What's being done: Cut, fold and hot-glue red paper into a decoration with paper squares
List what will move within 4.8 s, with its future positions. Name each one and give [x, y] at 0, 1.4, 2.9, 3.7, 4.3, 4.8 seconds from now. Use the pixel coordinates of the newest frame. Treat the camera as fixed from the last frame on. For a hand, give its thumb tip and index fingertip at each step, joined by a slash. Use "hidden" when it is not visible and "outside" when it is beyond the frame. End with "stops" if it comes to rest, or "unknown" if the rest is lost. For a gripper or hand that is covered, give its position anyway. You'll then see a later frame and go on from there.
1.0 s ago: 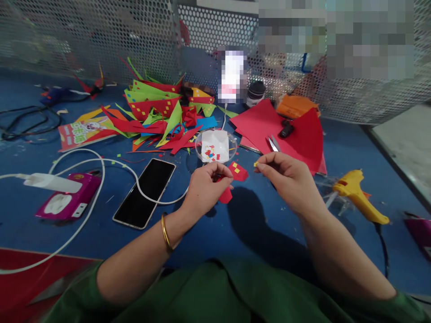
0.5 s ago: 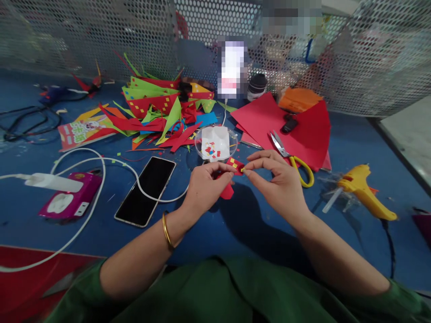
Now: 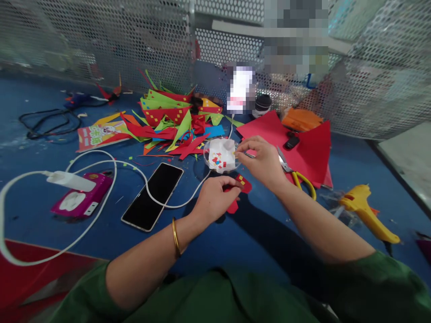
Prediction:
small yellow paper square: [236, 154] [265, 173] [252, 193] [254, 192] [251, 193] [251, 193]
left hand: [239, 189]/[244, 189] [239, 188]/[243, 186] [249, 196]/[249, 196] [247, 192]/[240, 186] [249, 193]/[250, 193] [253, 193]/[251, 194]
right hand: [238, 154]/[237, 157] [265, 174]/[264, 173] [255, 192]/[252, 193] [257, 192]/[256, 193] stops

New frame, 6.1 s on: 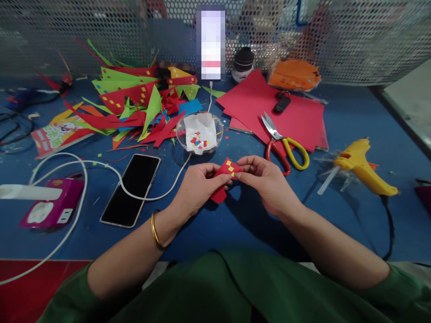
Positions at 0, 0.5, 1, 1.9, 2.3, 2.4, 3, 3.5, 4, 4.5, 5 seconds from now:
red paper cutout with yellow squares: [224, 170] [225, 171] [229, 169] [230, 170] [231, 170] [231, 170] [238, 184] [235, 165] [231, 173] [228, 176] [231, 177]
small yellow paper square: [232, 174] [234, 173] [236, 171] [239, 173] [240, 174] [240, 174] hidden hidden [233, 185] [228, 190] [228, 193]
left hand: [237, 176]/[232, 176] [236, 175]/[232, 175] [234, 168]/[229, 172] [233, 171]/[229, 175] [233, 172]/[230, 176] [234, 172]/[230, 178] [230, 175]/[231, 176] [225, 160]/[214, 151] [220, 160]/[214, 153] [221, 165]/[215, 154] [224, 166]/[218, 157]
right hand: [233, 174]/[238, 165] [231, 173]/[236, 166] [234, 169]/[240, 163] [235, 167]/[240, 158] [238, 163]/[240, 157] [240, 160]/[241, 157] [237, 171]/[231, 167] [247, 160]/[246, 155] [331, 157]/[342, 146] [341, 174]/[360, 174] [263, 158]/[269, 157]

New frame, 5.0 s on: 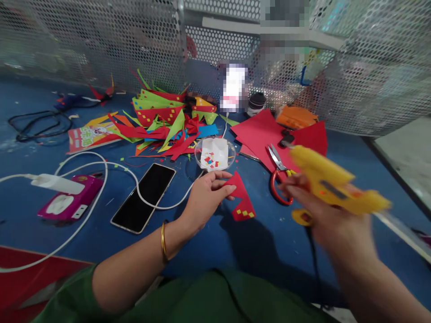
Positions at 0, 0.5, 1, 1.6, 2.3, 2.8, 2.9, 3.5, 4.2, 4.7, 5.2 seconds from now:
red paper cutout with yellow squares: [242, 197] [243, 200] [242, 200] [238, 195] [233, 190] stops
yellow hot glue gun: [327, 182] [261, 172] [266, 168] [266, 180] [257, 187] [258, 189] stops
small yellow paper square: [239, 212] [240, 216] [240, 214] [237, 207] [232, 203] stops
left hand: [238, 186]/[232, 178] [240, 193]/[235, 182] [238, 193]/[232, 182] [232, 182]/[226, 175] [229, 177]/[223, 172] stops
right hand: [275, 186]/[279, 185] [243, 187]/[248, 188] [244, 185]/[248, 188] [253, 197]/[253, 197] [251, 207]/[258, 211] [249, 208]/[256, 212] [249, 207]/[256, 213] [248, 207]/[258, 213] stops

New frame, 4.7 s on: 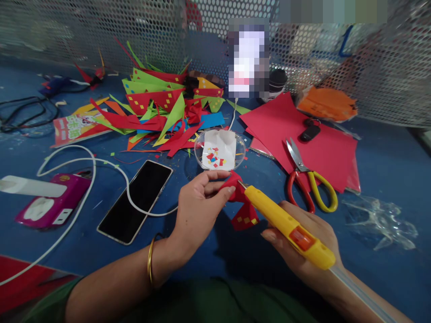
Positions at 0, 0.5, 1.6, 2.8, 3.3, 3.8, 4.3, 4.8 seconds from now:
red paper cutout with yellow squares: [242, 202] [243, 202] [243, 200] [253, 212] [254, 214] [251, 214] [248, 211] [248, 209]
yellow hot glue gun: [288, 227] [288, 228] [289, 229] hidden [426, 226] [397, 239] hidden hidden
small yellow paper square: [239, 220] [240, 220] [240, 219] [249, 231] [249, 236] [248, 235] [244, 233] [243, 230]
left hand: [238, 185]/[231, 175] [238, 186]/[230, 175] [239, 184]/[230, 175] [248, 196]/[241, 183] [251, 201]/[243, 188] [245, 200]/[240, 187] [242, 198]/[238, 186] [242, 197]/[237, 185]
right hand: [261, 228]/[273, 232] [261, 229]/[274, 234] [260, 229]/[279, 233] [318, 200]/[338, 207] [370, 211]/[381, 213] unknown

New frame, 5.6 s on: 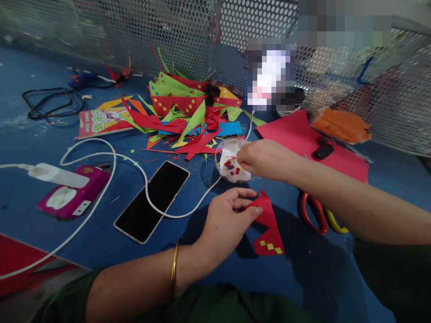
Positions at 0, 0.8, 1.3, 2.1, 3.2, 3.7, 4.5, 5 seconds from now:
small yellow paper square: [263, 243] [262, 243] [263, 244] [262, 243] [267, 238] [266, 233] [266, 239] [257, 237]
small yellow paper square: hidden hidden hidden hidden [296, 203] [292, 200] [285, 201] [279, 202]
left hand: [262, 209]/[258, 196] [262, 208]/[258, 195] [262, 208]/[258, 195] [259, 208]/[258, 195] [263, 204]/[259, 188] [264, 201]/[256, 185] [264, 205]/[259, 190] [263, 202]/[267, 198]
right hand: [244, 160]/[244, 166] [242, 159]/[242, 162] [242, 160]/[244, 164] [242, 159]/[243, 162] [293, 203]/[292, 206] [293, 200]/[292, 205] [289, 202]/[285, 203] [282, 203]/[278, 204]

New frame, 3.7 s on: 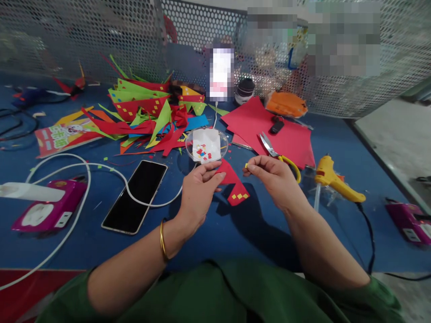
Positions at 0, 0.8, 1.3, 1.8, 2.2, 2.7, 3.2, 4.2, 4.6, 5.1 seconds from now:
red paper cutout with yellow squares: [234, 182] [235, 186] [228, 191] [232, 193] [231, 194] [231, 194] [232, 195] [234, 191] [238, 187] [239, 187]
scissors with red and yellow handles: [275, 155] [275, 155] [275, 155] [275, 155] [275, 155] [275, 155] [274, 153] [271, 183] [264, 192] [265, 193]
small yellow paper square: [246, 166] [241, 168] [237, 170] [230, 172] [232, 174] [237, 175] [231, 174] [242, 162] [246, 159] hidden
left hand: [227, 172]/[222, 163] [228, 176]/[225, 166] [226, 173]/[229, 169] [232, 173]/[228, 173] [235, 176]/[230, 177] [236, 177]/[235, 178] [234, 176]/[232, 177] [243, 162]/[242, 165] [249, 160]/[248, 164] [251, 162]/[251, 168]
right hand: [246, 165]/[248, 170] [243, 167]/[242, 169] [238, 169]/[238, 172] [234, 173]/[233, 178] [237, 172]/[235, 174] [238, 170]/[239, 177] [262, 167]/[260, 164] [266, 208]/[271, 178] [262, 210]/[260, 181] [262, 206]/[257, 182]

